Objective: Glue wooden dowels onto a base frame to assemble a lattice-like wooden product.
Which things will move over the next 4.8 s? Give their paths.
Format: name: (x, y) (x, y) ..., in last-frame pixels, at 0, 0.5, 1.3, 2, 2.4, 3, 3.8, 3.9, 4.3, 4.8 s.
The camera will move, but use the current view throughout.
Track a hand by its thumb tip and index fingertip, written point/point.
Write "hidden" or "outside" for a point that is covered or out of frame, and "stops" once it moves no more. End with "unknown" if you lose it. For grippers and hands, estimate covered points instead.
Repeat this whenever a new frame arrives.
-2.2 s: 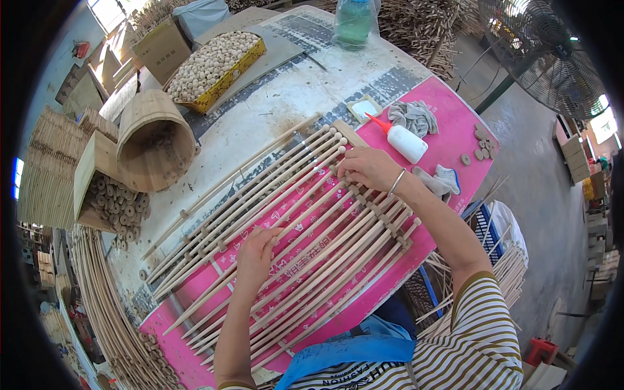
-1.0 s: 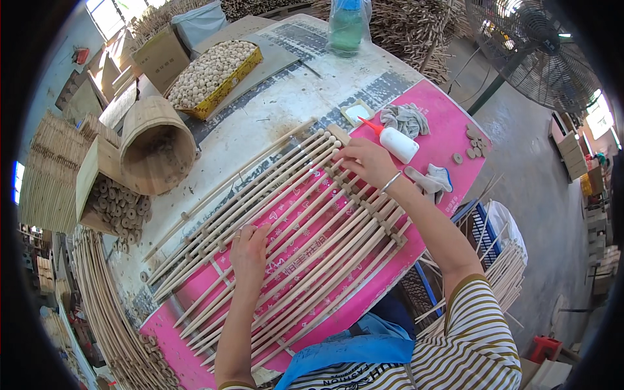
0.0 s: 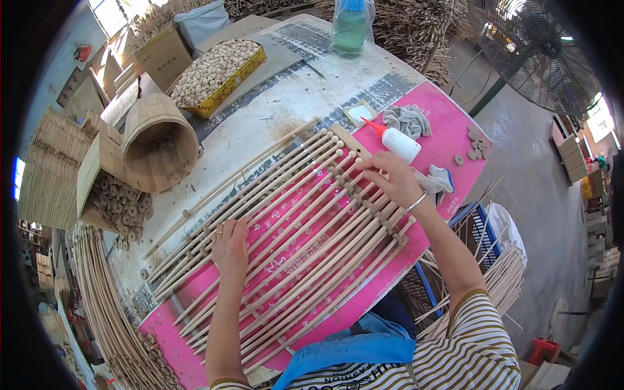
ball-tipped wooden dowel with ring: (239, 223) (267, 259) (273, 293) (273, 298) (274, 296) (272, 289) (267, 247) stops
left hand: (242, 232)/(244, 218) (242, 283)/(242, 263) (271, 301)/(267, 294) (258, 319)/(257, 309) (257, 317)/(256, 308) (259, 308)/(258, 297) (291, 244)/(291, 236) (291, 243)/(292, 235) (292, 245)/(292, 233) (235, 229)/(237, 216)
right hand: (365, 174)/(362, 168) (296, 223)/(287, 234) (279, 277)/(273, 280) (313, 259)/(303, 244) (321, 255)/(311, 237) (330, 248)/(325, 244) (335, 260)/(329, 258) (333, 261)/(327, 259) (329, 266)/(323, 263) (325, 269)/(317, 267)

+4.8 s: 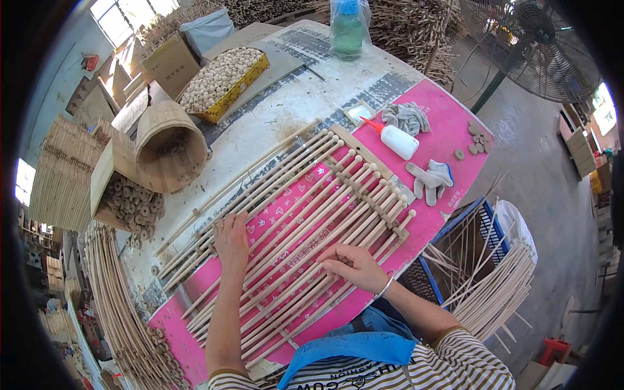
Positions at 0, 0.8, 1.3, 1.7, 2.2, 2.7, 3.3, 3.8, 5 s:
ball-tipped wooden dowel with ring: (243, 216) (272, 258) (272, 275) (267, 286) (267, 288) (268, 286) (264, 272) (253, 230) (261, 223)
left hand: (242, 227)/(244, 214) (226, 316)/(217, 299) (259, 298)/(239, 267) (251, 311)/(238, 282) (251, 310)/(250, 291) (254, 305)/(254, 289) (251, 286)/(253, 271) (263, 219)/(268, 207) (278, 211)/(281, 202)
right hand: (325, 262)/(318, 260) (298, 221)/(290, 230) (268, 282)/(259, 272) (288, 251)/(279, 241) (296, 248)/(290, 236) (305, 242)/(303, 235) (311, 220)/(316, 226) (346, 160)/(346, 173) (335, 164)/(328, 162)

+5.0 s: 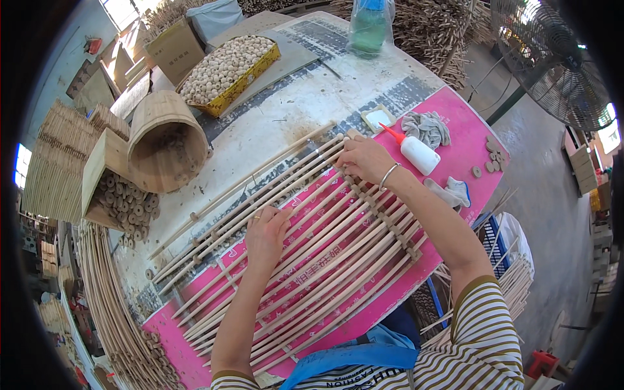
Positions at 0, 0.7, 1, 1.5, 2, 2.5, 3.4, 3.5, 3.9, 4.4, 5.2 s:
ball-tipped wooden dowel with ring: (263, 228) (262, 241) (262, 241) (262, 241) (262, 241) (262, 241) (262, 241) (262, 241) (262, 241) hidden hidden
ball-tipped wooden dowel with ring: (249, 214) (252, 218) (273, 249) (277, 266) (276, 282) (272, 295) (269, 293) (270, 293) (267, 279) (262, 242) (265, 240)
left hand: (284, 221)/(288, 210) (250, 234)/(256, 214) (231, 287)/(224, 266) (219, 335)/(209, 313) (266, 308)/(246, 273) (258, 323)/(248, 296) (257, 320)/(256, 306) (257, 318)/(256, 305) (259, 301)/(260, 287) (282, 236)/(284, 226) (287, 233)/(289, 222)
right hand: (348, 172)/(340, 169) (318, 200)/(315, 202) (310, 210)/(300, 223) (313, 231)/(303, 244) (283, 291)/(272, 281) (308, 270)/(297, 255) (322, 260)/(314, 250) (325, 256)/(317, 246) (341, 255)/(336, 250) (356, 254)/(347, 252) (370, 190)/(365, 176)

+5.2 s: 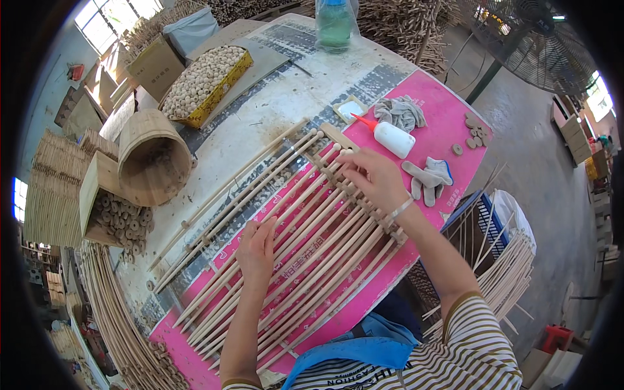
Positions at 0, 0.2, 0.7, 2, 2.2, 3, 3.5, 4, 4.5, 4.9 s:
ball-tipped wooden dowel with ring: (232, 208) (232, 208) (232, 208) (262, 247) (258, 260) (239, 306) (247, 313) (244, 327) (251, 325) (252, 309)
left hand: (272, 230)/(272, 219) (272, 229)/(273, 219) (272, 231)/(272, 221) (228, 290)/(220, 269) (221, 321)/(211, 306) (225, 344)/(197, 335) (240, 376)/(213, 364) outside (248, 389)/(235, 381) (238, 356)/(229, 345)
right hand: (345, 178)/(338, 165) (339, 170)/(328, 158) (334, 175)/(325, 167) (287, 200)/(282, 213) (292, 206)/(293, 217) (220, 330)/(213, 322) (223, 321)/(213, 312) (230, 381)/(211, 368) (243, 352)/(229, 340) (252, 301)/(242, 288)

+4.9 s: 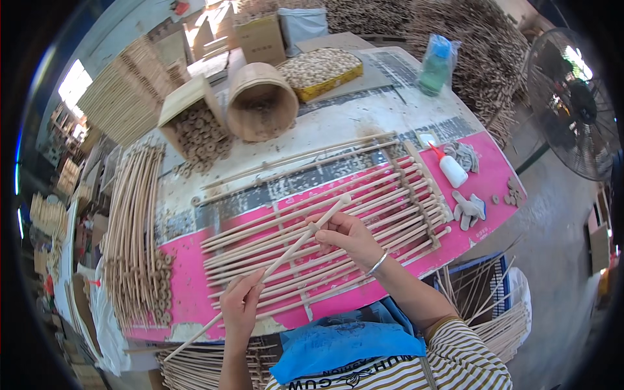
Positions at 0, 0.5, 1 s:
ball-tipped wooden dowel with ring: (272, 270) (303, 203) (321, 186)
left hand: (261, 286)/(261, 271) (314, 202)/(319, 193) (342, 183)/(345, 176)
right hand: (318, 231)/(309, 222) (395, 175)/(392, 185) (420, 173)/(414, 175)

